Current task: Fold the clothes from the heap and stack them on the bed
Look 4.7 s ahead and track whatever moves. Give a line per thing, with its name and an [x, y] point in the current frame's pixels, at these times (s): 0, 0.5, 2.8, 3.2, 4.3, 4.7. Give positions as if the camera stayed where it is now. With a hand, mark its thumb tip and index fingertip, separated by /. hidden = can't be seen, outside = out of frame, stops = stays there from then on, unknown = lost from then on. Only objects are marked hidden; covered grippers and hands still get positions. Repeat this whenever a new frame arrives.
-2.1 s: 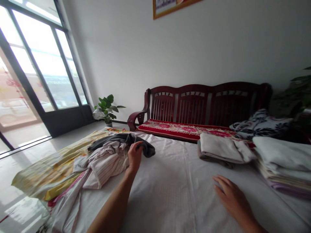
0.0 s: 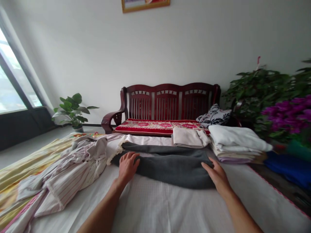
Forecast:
dark gray pants with lace cuffs: [169, 168] [169, 170] [164, 171] [168, 162] [167, 158] [164, 167]
left hand: [139, 160]/[140, 155] [136, 162]/[136, 164] [136, 159]/[136, 152] [136, 159]/[137, 159] [134, 140]/[134, 137] [119, 154]/[119, 154]
right hand: [203, 162]/[206, 156] [208, 165]/[210, 157] [196, 165]/[196, 162] [199, 155]/[197, 144] [213, 172]/[208, 171] [202, 168]/[205, 159]

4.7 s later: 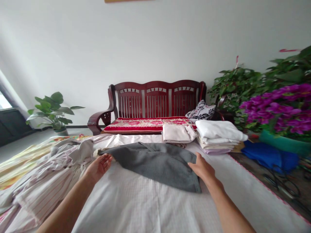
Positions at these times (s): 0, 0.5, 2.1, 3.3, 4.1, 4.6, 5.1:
left hand: [107, 155]/[107, 156] [117, 145]/[118, 144] [119, 143]/[116, 143] [107, 158]/[108, 153] [106, 149]/[106, 150] [109, 151]/[106, 150] [110, 152]/[107, 146]
right hand: [190, 162]/[193, 153] [192, 155]/[195, 152] [196, 160]/[194, 159] [202, 160]/[202, 159] [199, 154]/[200, 151] [199, 157]/[198, 150] [189, 158]/[186, 153]

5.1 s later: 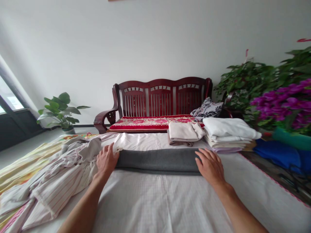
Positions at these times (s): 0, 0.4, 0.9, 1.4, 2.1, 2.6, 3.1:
dark gray pants with lace cuffs: [159, 161] [164, 161] [169, 161] [169, 160] [155, 160] [154, 160] [154, 157]
left hand: [118, 150]/[114, 144] [141, 164]/[142, 154] [150, 162]/[153, 155] [167, 176]/[169, 164] [150, 152]/[149, 149] [152, 160]/[150, 149] [156, 160]/[153, 150]
right hand: [198, 157]/[194, 152] [188, 162]/[188, 153] [211, 157]/[216, 156] [210, 155]/[212, 159] [172, 159]/[169, 153] [170, 166]/[166, 159] [180, 154]/[178, 149]

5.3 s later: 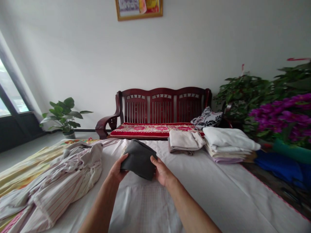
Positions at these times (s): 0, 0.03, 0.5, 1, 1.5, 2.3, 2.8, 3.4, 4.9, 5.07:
dark gray pants with lace cuffs: [139, 159] [140, 159] [163, 142] [182, 132] [181, 134] [187, 135] stops
light beige long-sleeved shirt: [91, 154] [91, 154] [91, 154] [91, 154] [91, 154] [91, 154] [91, 154] [96, 151] hidden [117, 128]
left hand: [129, 155]/[128, 156] [130, 155]/[129, 156] [144, 160]/[139, 157] [143, 163]/[139, 159] [143, 163]/[140, 160] [147, 165]/[145, 162] [136, 165]/[139, 159] [100, 156]/[99, 150] unknown
right hand: [150, 156]/[148, 155] [151, 157]/[148, 156] [171, 140]/[170, 139] [188, 129]/[189, 128] [184, 124]/[185, 120] [183, 141]/[179, 140] [180, 170]/[175, 168] [180, 170]/[176, 169] stops

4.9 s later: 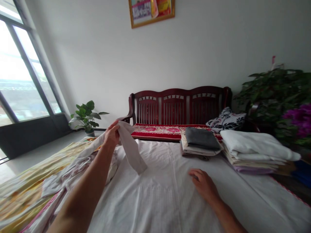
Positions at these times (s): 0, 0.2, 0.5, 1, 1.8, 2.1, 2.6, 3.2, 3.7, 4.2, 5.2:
light beige long-sleeved shirt: hidden [131, 129] [138, 175] [139, 179] [152, 163] [159, 167] [154, 175] [154, 191] [153, 189] [154, 188] [157, 189]
right hand: [194, 177]/[188, 174] [195, 178]/[188, 173] [193, 177]/[186, 171] [191, 178]/[184, 174] [175, 155]/[172, 157] [212, 136]/[210, 140] [206, 130]/[205, 133] [184, 172]/[182, 167] [178, 158]/[178, 155] [180, 157]/[177, 155] [201, 170]/[200, 163]

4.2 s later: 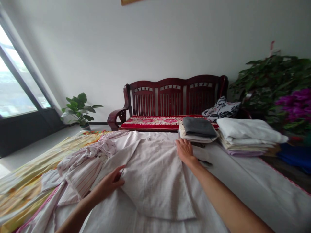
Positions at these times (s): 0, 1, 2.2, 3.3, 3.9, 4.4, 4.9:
light beige long-sleeved shirt: [155, 175] [158, 176] [147, 173] [161, 170] [161, 169] [158, 173] [156, 173]
left hand: [124, 180]/[127, 167] [144, 187]/[150, 182] [177, 218]/[181, 191] [179, 145]/[183, 145] [168, 133]/[166, 138] [152, 143]/[151, 144] [143, 141]/[143, 141]
right hand: [178, 145]/[176, 143] [198, 156]/[197, 150] [177, 157]/[167, 156] [185, 157]/[178, 155] [186, 157]/[180, 156] [187, 152]/[184, 149] [177, 155]/[173, 148]

